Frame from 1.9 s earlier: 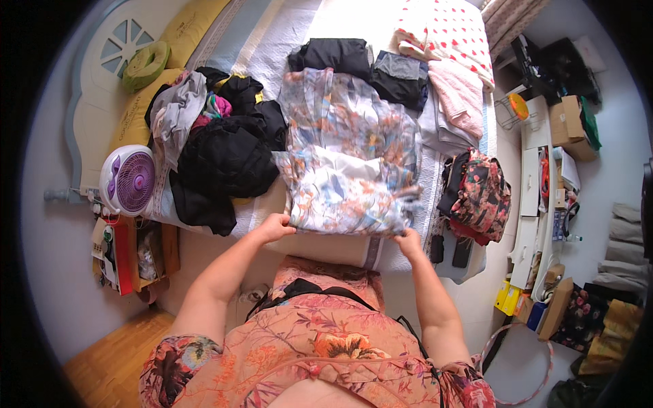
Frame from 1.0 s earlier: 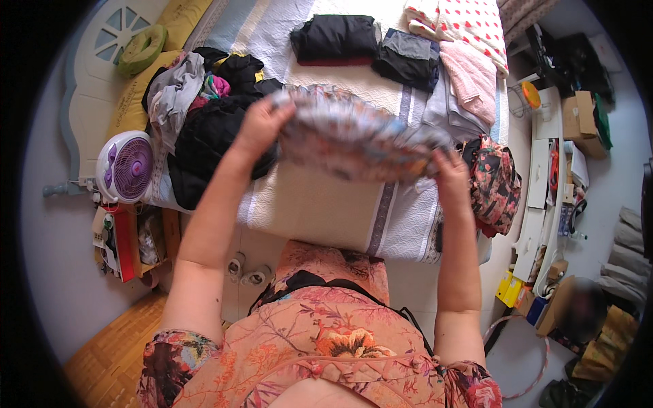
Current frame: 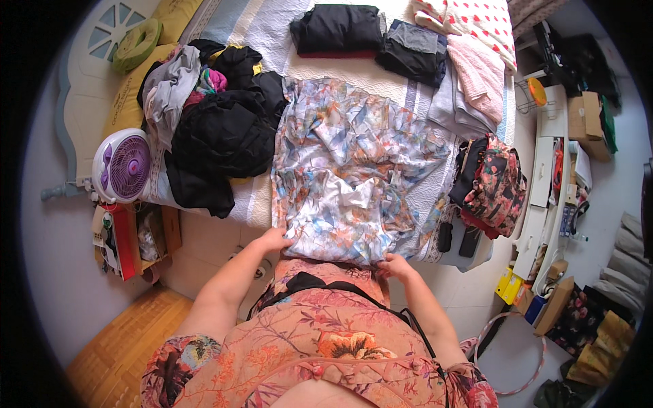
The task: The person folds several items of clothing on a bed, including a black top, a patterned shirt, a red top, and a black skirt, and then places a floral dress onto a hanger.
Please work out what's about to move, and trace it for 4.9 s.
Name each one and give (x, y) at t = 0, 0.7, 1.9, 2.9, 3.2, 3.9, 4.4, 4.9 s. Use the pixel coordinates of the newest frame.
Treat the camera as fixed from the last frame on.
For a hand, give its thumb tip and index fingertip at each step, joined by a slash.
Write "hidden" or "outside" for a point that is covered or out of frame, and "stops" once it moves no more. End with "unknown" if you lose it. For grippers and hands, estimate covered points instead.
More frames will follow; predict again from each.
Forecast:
pale floral dress: (352, 171) (347, 167) (360, 159) (438, 294) (443, 332) (452, 296) (452, 324) (481, 342)
left hand: (293, 242)/(287, 239) (292, 204)/(288, 196) (286, 125)/(269, 121) (462, 229)/(465, 224) (492, 291)/(490, 287) (453, 339)/(450, 336) (456, 390)/(459, 387) (538, 350)/(536, 350)
right hand: (379, 263)/(377, 260) (391, 218)/(394, 211) (427, 182)/(431, 172) (505, 323)/(503, 310) (493, 362)/(489, 347) (446, 353)/(455, 349) (446, 328)/(461, 322) (456, 338)/(451, 326)

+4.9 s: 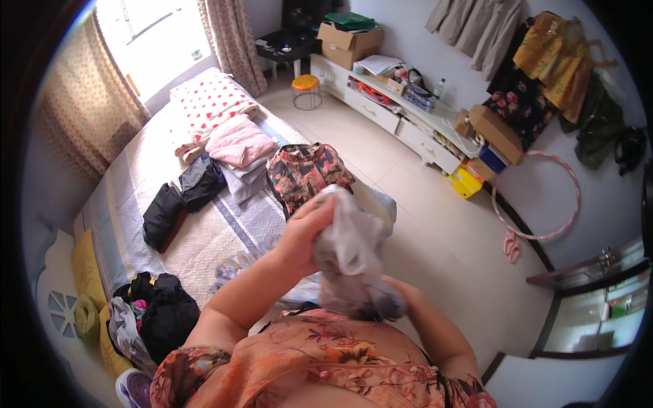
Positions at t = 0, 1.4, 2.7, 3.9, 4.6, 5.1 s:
pale floral dress: (345, 267) (562, 116) (555, 100) (534, 104) (538, 100) (529, 102)
blue wire hanger: hidden (597, 101) (574, 136) (560, 100) (552, 94) (543, 87)
left hand: (335, 203)/(353, 202) (565, 89)/(566, 93) (560, 73)/(558, 76) (535, 78)/(530, 75) (540, 88)/(539, 84) (538, 77)/(531, 73)
right hand: (372, 284)/(355, 283) (577, 134)/(574, 130) (572, 151)/(573, 148) (562, 109)/(560, 109) (544, 90)/(543, 89) (527, 118)/(521, 117)

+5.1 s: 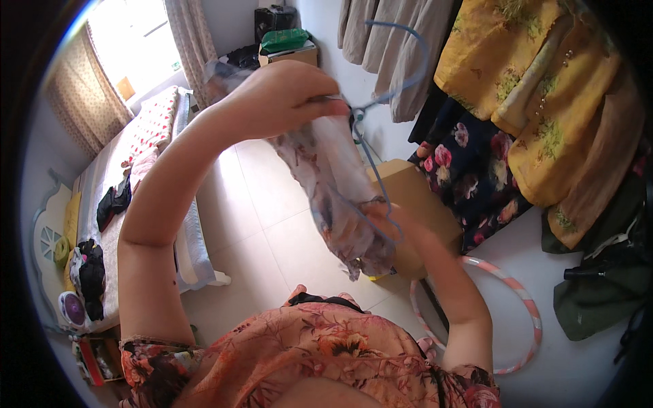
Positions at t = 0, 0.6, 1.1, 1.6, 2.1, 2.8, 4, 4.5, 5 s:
pale floral dress: (335, 189) (313, 226) (315, 199) (250, 189) (277, 207) (290, 188) (328, 174) (349, 102) (343, 104)
blue wire hanger: (352, 143) (301, 176) (278, 124) (302, 103) (231, 141) (229, 99) (336, 71) outside hidden
left hand: (342, 109)/(321, 102) (308, 165)/(284, 167) (261, 97)/(254, 108) (267, 65)/(255, 78) (213, 117)/(207, 121) (226, 88)/(226, 93) (246, 66)/(248, 58) unknown
right hand: (368, 222)/(363, 214) (371, 196)/(371, 194) (436, 153)/(434, 130) (356, 220)/(352, 204) (395, 213)/(398, 205) (371, 117)/(370, 88) (459, 87)/(459, 69) unknown

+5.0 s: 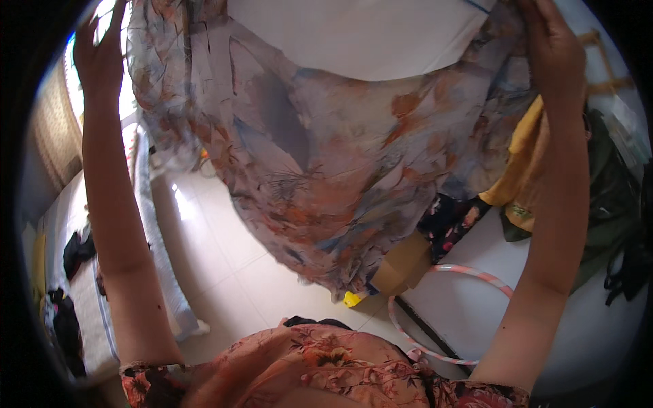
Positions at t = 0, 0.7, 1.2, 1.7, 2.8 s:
pale floral dress: (337, 148) (440, 160) (454, 128) (492, 123) (471, 160)
blue wire hanger: (469, 5) (520, 35) (537, 26) (565, 36) hidden
right hand: outside/(529, 5) (573, 84)/(575, 87) (584, 70)/(585, 72) (602, 93)/(603, 95) (507, 232)/(512, 221)

